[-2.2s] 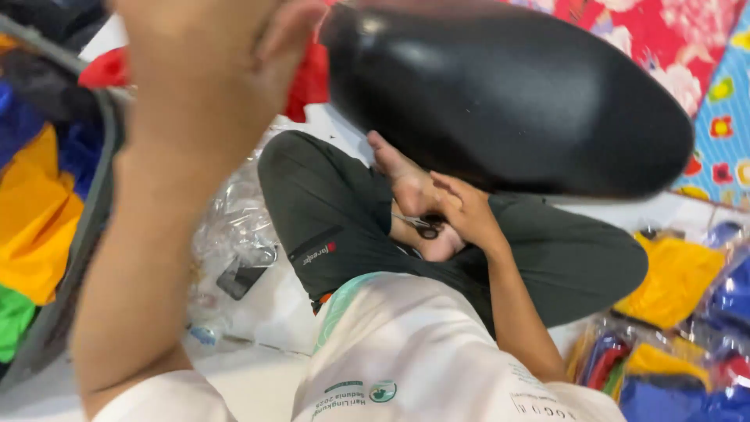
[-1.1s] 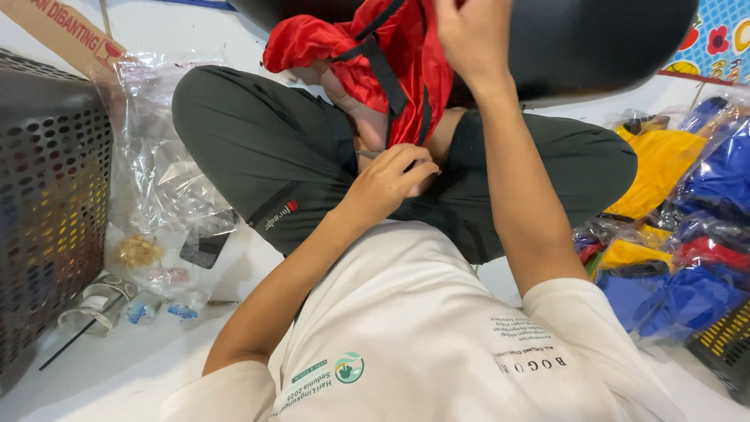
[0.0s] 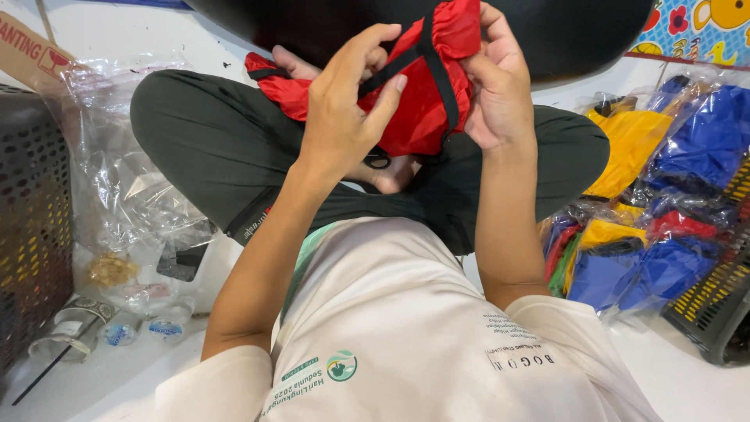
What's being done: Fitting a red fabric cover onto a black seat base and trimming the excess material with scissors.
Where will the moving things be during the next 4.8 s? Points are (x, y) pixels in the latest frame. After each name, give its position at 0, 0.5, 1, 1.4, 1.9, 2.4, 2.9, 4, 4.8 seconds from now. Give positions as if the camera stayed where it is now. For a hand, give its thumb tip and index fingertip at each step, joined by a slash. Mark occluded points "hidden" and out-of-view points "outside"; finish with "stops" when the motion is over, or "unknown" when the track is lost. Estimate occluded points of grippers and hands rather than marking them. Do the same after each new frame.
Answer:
red fabric cover with black trim: (410, 91) (394, 77) (375, 63) (362, 92) (359, 97) (373, 84) (363, 71) (329, 68) (349, 112)
left hand: (400, 80)/(398, 37) (313, 42)/(318, 30) (308, 56)/(325, 26) (278, 44)/(310, 39) (280, 68)/(311, 56) (382, 112)/(374, 88) (352, 70)/(341, 88) (373, 100)/(372, 83) (357, 124)/(350, 102)
right hand: (458, 52)/(466, 9) (484, 50)/(489, 70) (406, 58)/(440, 28) (433, 61)/(427, 22) (435, 80)/(431, 47) (434, 76)/(433, 45) (410, 135)/(437, 115) (388, 119)/(393, 103) (420, 101)/(425, 61)

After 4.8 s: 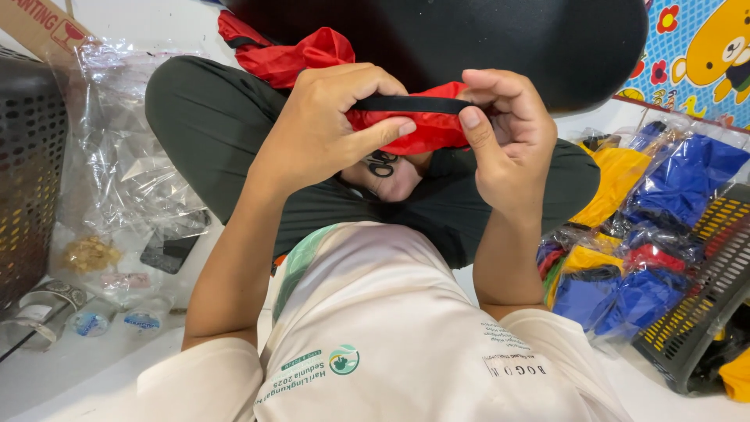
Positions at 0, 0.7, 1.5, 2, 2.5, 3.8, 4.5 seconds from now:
red fabric cover with black trim: (393, 115) (398, 75) (418, 90) (398, 72) (426, 119) (406, 123) (403, 118)
left hand: (403, 127)/(400, 105) (362, 68)/(355, 56) (365, 124)/(369, 91) (342, 79)/(342, 57) (358, 105)/(369, 94) (388, 130)/(407, 113) (391, 146)/(429, 118)
right hand: (462, 113)/(473, 77) (466, 142)/(499, 120) (537, 112)/(584, 105) (559, 132)/(597, 125) (592, 91)/(633, 83) (515, 83)/(522, 76) (423, 126)/(433, 117)

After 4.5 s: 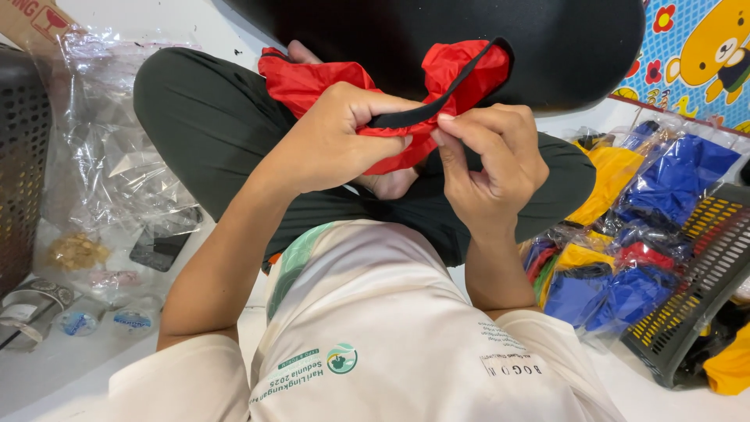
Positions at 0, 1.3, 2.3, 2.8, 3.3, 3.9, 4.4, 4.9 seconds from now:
red fabric cover with black trim: (410, 117) (406, 130) (400, 133) (384, 116) (384, 88) (374, 93) (362, 79) (346, 70)
small black-handled scissors: (363, 162) (363, 162) (363, 162) (363, 162) (363, 162) (392, 170) (412, 175) (426, 172)
left hand: (397, 145)/(436, 118) (414, 152)/(408, 165) (404, 128)/(361, 167) (398, 119)/(402, 93) (370, 106)/(375, 84) (415, 156)/(418, 137) (415, 146)/(393, 138) (410, 136)/(398, 118)
right hand: (430, 126)/(442, 117) (508, 88)/(502, 84) (508, 70)/(511, 44) (418, 120)/(431, 110) (453, 128)/(452, 142) (443, 126)/(452, 126) (403, 170)/(403, 157) (383, 181)/(381, 168)

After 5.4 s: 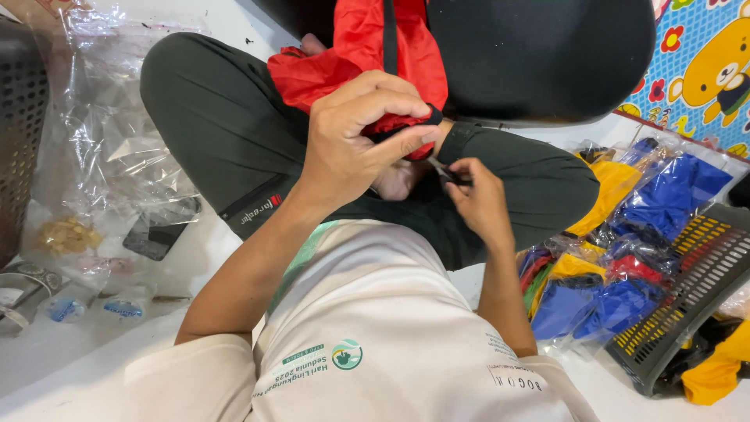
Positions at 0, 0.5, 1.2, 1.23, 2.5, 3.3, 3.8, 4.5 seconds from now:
red fabric cover with black trim: (363, 56) (352, 50) (362, 59) (360, 60) (372, 51) (390, 61) (385, 64) (385, 66)
small black-handled scissors: (450, 175) (521, 155) (479, 149) (479, 148) (507, 145) (484, 135) (480, 140) (500, 140)
left hand: (434, 138)/(424, 116) (422, 118)/(420, 96) (437, 148)/(438, 126) (437, 147)/(438, 125) (433, 149)/(439, 132) (424, 136)/(428, 106) (411, 143)/(425, 101) (417, 144)/(419, 111)
right hand: (448, 188)/(451, 170) (501, 188)/(541, 151) (472, 175)/(499, 147) (474, 174)/(500, 146) (494, 159)/(521, 147) (465, 169)/(509, 135) (459, 171)/(508, 135) (477, 164)/(529, 140)

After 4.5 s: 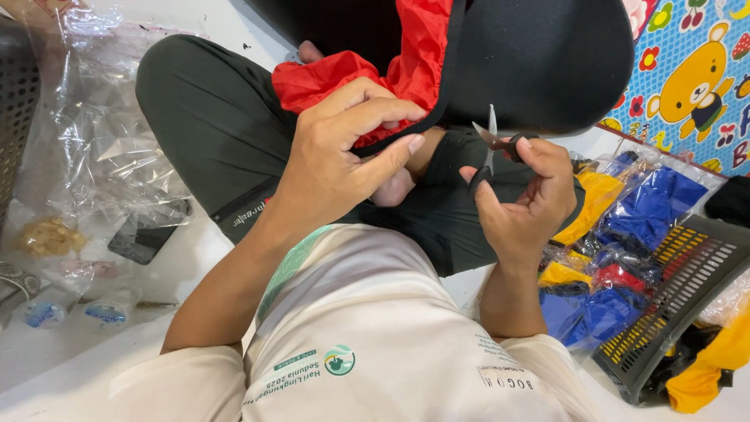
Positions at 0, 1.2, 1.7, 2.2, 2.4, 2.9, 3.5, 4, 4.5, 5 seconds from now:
red fabric cover with black trim: (387, 70) (373, 75) (363, 83) (372, 88) (377, 84) (397, 56) (358, 46) (348, 43) (370, 61) (297, 54)
small black-handled scissors: (495, 145) (578, 50) (544, 58) (563, 57) stops
left hand: (416, 147)/(419, 115) (358, 152)/(354, 156) (348, 159)/(339, 167) (343, 170)/(333, 181) (324, 166)/(310, 181) (245, 106)/(232, 97) (208, 62)/(191, 68) (207, 60)/(177, 30) (382, 90)/(402, 73) (156, 11)/(132, 5)
right hand: (471, 170)/(522, 146) (556, 54)/(583, 55) (538, 78)/(554, 65) (455, 31)/(483, 13) (459, 17)/(472, 12) (531, 60)/(542, 71) (505, 68)/(506, 84) (481, 75)/(492, 84) (428, 107)/(441, 108) (435, 72)/(443, 63)

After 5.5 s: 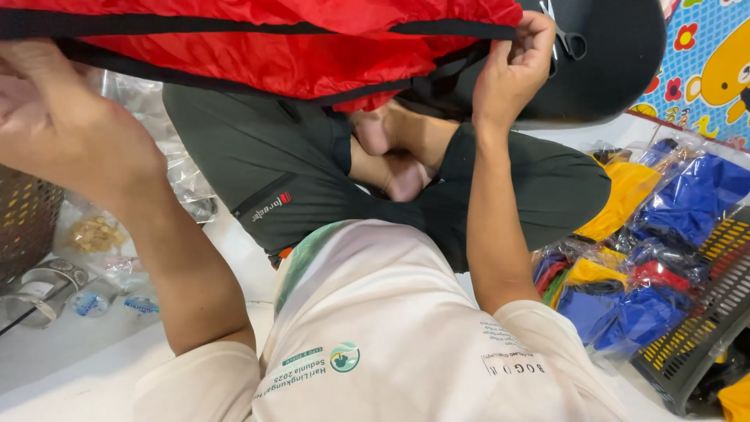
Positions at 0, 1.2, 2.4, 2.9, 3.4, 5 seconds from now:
red fabric cover with black trim: (281, 45) (300, 77) (185, 90) (217, 117) (236, 108) (295, 89)
left hand: (17, 32)/(52, 35) (210, 43)/(219, 15) unknown
right hand: (501, 24)/(511, 18) (427, 80)/(410, 63) (418, 120)/(435, 122) (450, 167)/(466, 172) (407, 129)/(413, 157) (562, 97)/(561, 83)

